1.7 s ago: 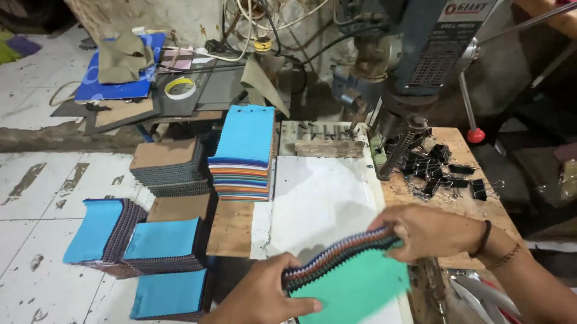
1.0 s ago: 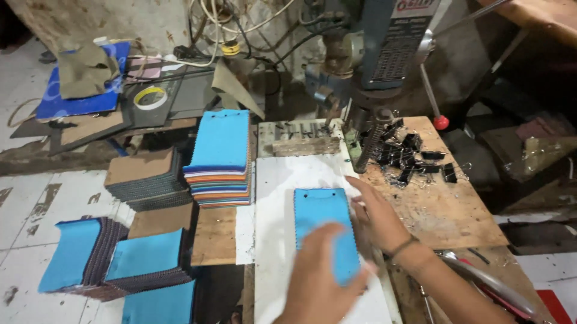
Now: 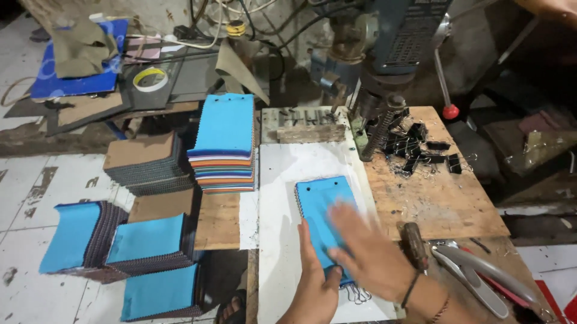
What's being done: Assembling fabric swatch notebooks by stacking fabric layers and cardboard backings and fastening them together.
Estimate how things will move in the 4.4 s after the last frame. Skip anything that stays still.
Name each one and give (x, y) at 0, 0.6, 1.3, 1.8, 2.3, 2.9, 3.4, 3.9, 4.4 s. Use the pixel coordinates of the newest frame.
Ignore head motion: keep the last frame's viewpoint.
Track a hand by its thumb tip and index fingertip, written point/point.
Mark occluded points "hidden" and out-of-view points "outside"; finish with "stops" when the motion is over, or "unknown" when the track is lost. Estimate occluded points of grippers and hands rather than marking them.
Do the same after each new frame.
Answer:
blue-topped swatch bundle with punched holes: (332, 229) (337, 231) (339, 229) (342, 230) (350, 225) (263, 94) (241, 118) stops
black binder clip: (356, 288) (357, 294) (423, 294) hidden hidden hidden hidden hidden hidden
left hand: (338, 262)/(302, 224) (367, 240)/(358, 210) (362, 236)/(348, 206) (324, 237)/(309, 231) (324, 232)/(312, 229) (218, 86)/(213, 82) (207, 116)/(202, 115) (204, 116)/(191, 110) (197, 122)/(188, 120)
right hand: (330, 251)/(327, 208) (359, 283)/(349, 307) (437, 295)/(416, 299) (362, 230)/(368, 237) (366, 262)/(360, 227) (233, 82)/(254, 99) (218, 118)/(243, 124) (224, 120)/(252, 123) (225, 117)/(250, 106)

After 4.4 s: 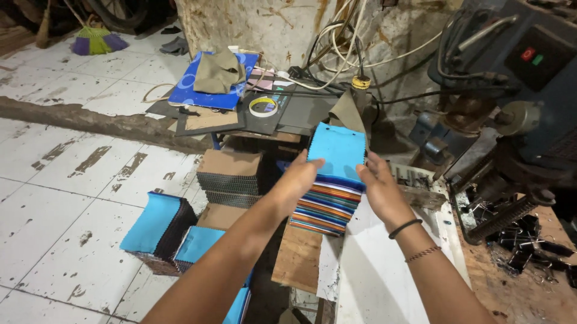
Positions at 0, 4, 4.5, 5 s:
tan-topped swatch bundle: (222, 217) (239, 207) (253, 279) outside
left hand: (324, 160)/(306, 153) (228, 206)/(226, 199) (258, 256)/(235, 247) outside

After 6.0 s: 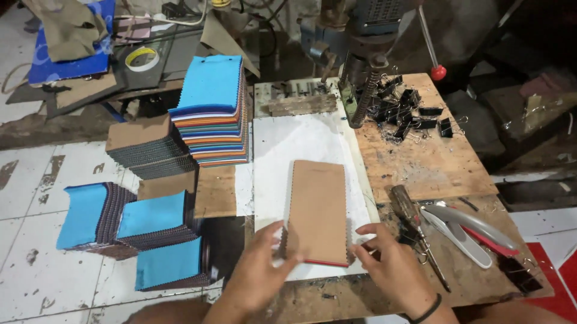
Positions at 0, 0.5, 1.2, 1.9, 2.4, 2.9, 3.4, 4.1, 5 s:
tan-topped swatch bundle: (317, 212) (321, 208) (318, 213) (315, 211) (307, 218) (315, 229) (315, 246) (308, 241) (305, 243)
grey plier stapler: (464, 230) (464, 230) (464, 230) (464, 230) (464, 230) (451, 224) (325, 212) (325, 207) (312, 207)
left hand: (303, 255)/(280, 223) (307, 223)/(294, 227) (284, 189)/(268, 185) (293, 169)/(281, 154) (270, 177)/(275, 177) (281, 183)/(280, 177) (286, 204)/(278, 210) (288, 210)/(285, 203) (287, 213)/(284, 206)
right hand: (355, 249)/(361, 235) (350, 249)/(346, 240) (342, 268)/(330, 253) (342, 264)/(334, 252) (340, 267)/(330, 254) (439, 221)/(442, 205) (314, 217)/(309, 201) (315, 212)/(307, 198) (299, 209)/(303, 196)

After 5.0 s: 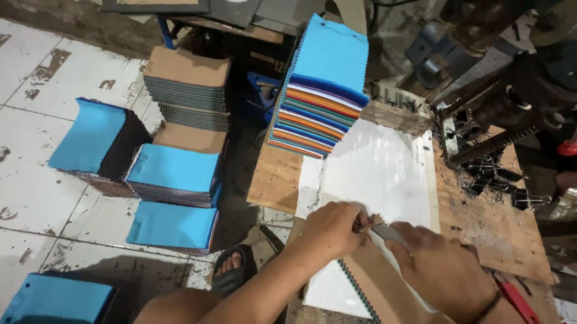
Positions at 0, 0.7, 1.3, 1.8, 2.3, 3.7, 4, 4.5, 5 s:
tan-topped swatch bundle: (383, 283) (380, 281) (379, 279) (385, 280) (382, 277) (384, 281) (384, 287) (389, 294) (390, 291)
grey plier stapler: (398, 245) (402, 243) (403, 248) (394, 234) (392, 241) (396, 250) (400, 252) (403, 249) (396, 239)
left hand: (367, 240)/(365, 231) (369, 240)/(358, 231) (366, 243)/(361, 233) (365, 241)/(361, 234) (371, 231)/(364, 233) (371, 222)/(370, 230) (375, 223)/(370, 232) (372, 223)/(373, 234) (368, 221)/(362, 240)
right hand: (392, 246)/(394, 230) (396, 245)/(395, 235) (398, 252)/(390, 232) (389, 233)/(401, 244) (391, 251)/(395, 225) (394, 262)/(390, 233) (395, 261)/(393, 237) (397, 254)/(386, 223) (391, 249)/(383, 220)

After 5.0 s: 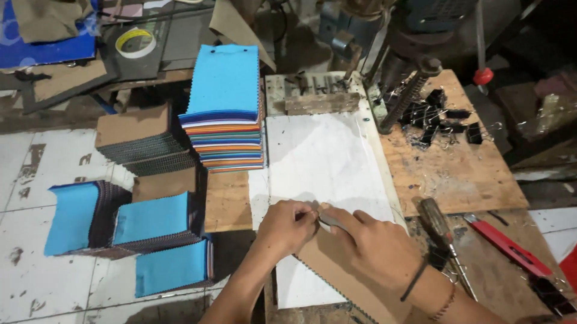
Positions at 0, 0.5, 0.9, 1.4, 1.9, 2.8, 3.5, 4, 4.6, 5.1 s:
tan-topped swatch bundle: (344, 272) (348, 261) (358, 262) (360, 287) (359, 280) (350, 240) (352, 242) (358, 241) (353, 240) (331, 252)
grey plier stapler: (337, 222) (352, 226) (348, 233) (370, 219) (486, 233) (491, 250) stops
left hand: (311, 213)/(308, 233) (355, 208)/(360, 203) (347, 201)/(357, 212) (339, 206)/(346, 186) (315, 221)/(314, 212) (336, 275)/(328, 245) (324, 293)/(329, 290) (334, 289)/(328, 295) (324, 295)/(321, 302) (327, 298)/(307, 287)
right hand: (335, 233)/(324, 208) (347, 241)/(348, 231) (346, 242)/(340, 220) (374, 220)/(367, 196) (470, 213)/(466, 198) (389, 296)/(388, 270) (386, 294)/(383, 279) (392, 296)/(382, 278) (390, 297)/(385, 282) (361, 277)/(344, 265)

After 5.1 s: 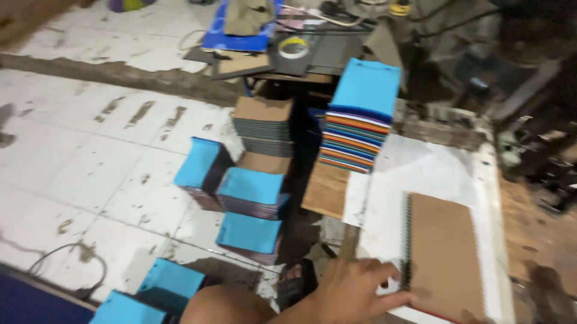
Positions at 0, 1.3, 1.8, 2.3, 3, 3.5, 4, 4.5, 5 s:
blue-topped swatch bundle without holes: (252, 186) (252, 191) (250, 189) (258, 189) (337, 180) (497, 268) (445, 252) (445, 259) (444, 257)
left hand: (411, 296)/(389, 281) (227, 193)/(223, 196) (232, 192)/(226, 190) (254, 193)/(253, 185) (304, 225)/(308, 181) (482, 308)/(474, 285) (442, 281)/(434, 278) (448, 284)/(439, 283) (421, 271)/(388, 281)
right hand: (431, 314)/(414, 294) (245, 175)/(248, 169) (231, 178)/(214, 170) (252, 176)/(247, 176) (345, 168)/(345, 144) (535, 201)/(524, 201) (447, 199)/(442, 201) (444, 205)/(442, 195) (440, 206)/(436, 199)

